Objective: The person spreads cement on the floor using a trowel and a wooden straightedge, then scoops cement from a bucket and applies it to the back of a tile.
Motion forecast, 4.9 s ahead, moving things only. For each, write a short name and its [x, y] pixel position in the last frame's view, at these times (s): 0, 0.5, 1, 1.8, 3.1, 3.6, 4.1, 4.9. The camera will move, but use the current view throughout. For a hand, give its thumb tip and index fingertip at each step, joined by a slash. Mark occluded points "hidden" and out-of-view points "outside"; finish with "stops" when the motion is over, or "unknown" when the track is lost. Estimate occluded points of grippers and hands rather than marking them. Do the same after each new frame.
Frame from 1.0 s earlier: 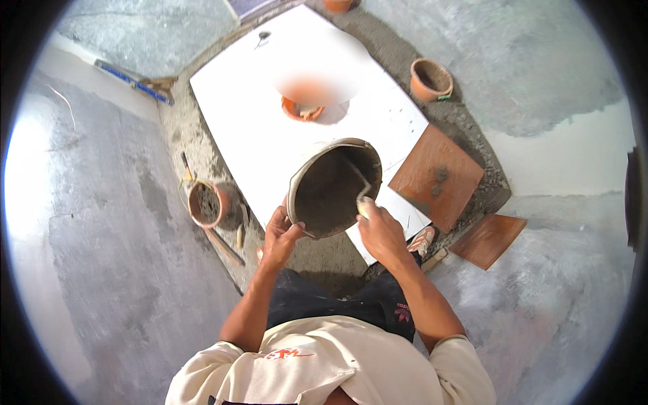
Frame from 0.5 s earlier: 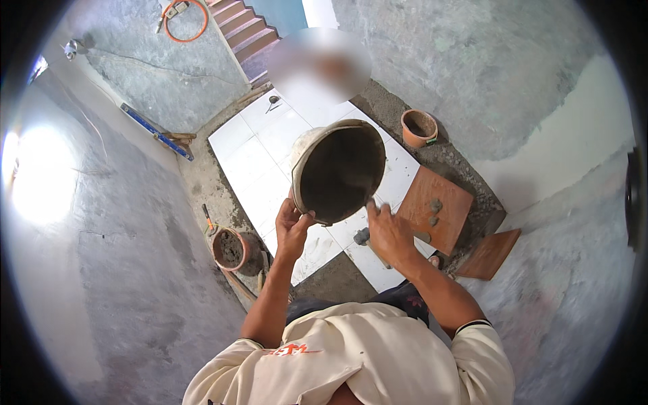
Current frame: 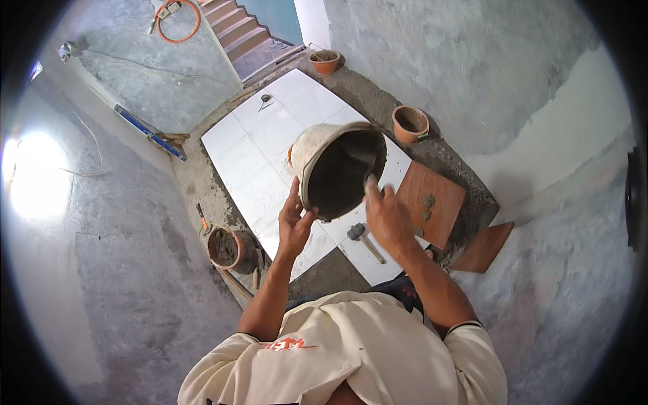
cement-stained cream bucket: [339, 170] [341, 168] [351, 175] [362, 178] [375, 175] stops
wooden-handled trowel: [369, 169] [375, 175] [356, 196] [434, 257] [453, 207] [449, 205] [418, 213] [441, 243]
left hand: [315, 210]/[296, 179] [313, 210]/[303, 181] [317, 212]/[313, 202] [353, 192]/[350, 191] [394, 210]/[391, 210] stops
right hand: [371, 200]/[374, 178] [375, 197]/[379, 187] [373, 204]/[362, 212] [434, 269]/[435, 272] [451, 215]/[455, 216] [452, 208]/[447, 212] [425, 218]/[421, 224] [441, 252]/[445, 254]

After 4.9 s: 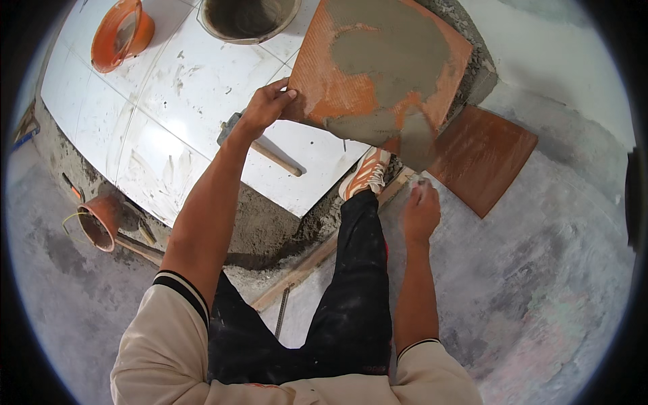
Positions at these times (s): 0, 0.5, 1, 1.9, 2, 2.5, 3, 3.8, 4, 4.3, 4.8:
wooden-handled trowel: [417, 160] [324, 102] [390, 156] [391, 66] [348, 71] [340, 40] [389, 22] [459, 97] [464, 91] [392, 50] [353, 159]
square tile with terracotta back: [381, 67] [372, 66] [363, 70] [363, 51] [365, 50] [363, 52] [367, 51] [395, 66] [389, 63] [379, 63] [374, 69]
left hand: [295, 91]/[300, 83] [266, 74]/[294, 82] [258, 79]/[297, 85] [293, 97]/[301, 93] [295, 97]/[302, 93] [297, 101]/[305, 94] [292, 104]/[299, 96] [289, 105]/[296, 99] [285, 105]/[291, 97] [289, 102]/[295, 93] [273, 88]/[290, 99]
right hand: [416, 184]/[422, 183] [327, 124]/[337, 124] [391, 188]/[401, 181] [399, 74]/[394, 80] [367, 76]/[361, 86] [355, 53]/[363, 51] [391, 36]/[402, 38] [464, 100]/[466, 102] [471, 102]/[463, 105] [408, 54]/[404, 64] [380, 174]/[379, 167]

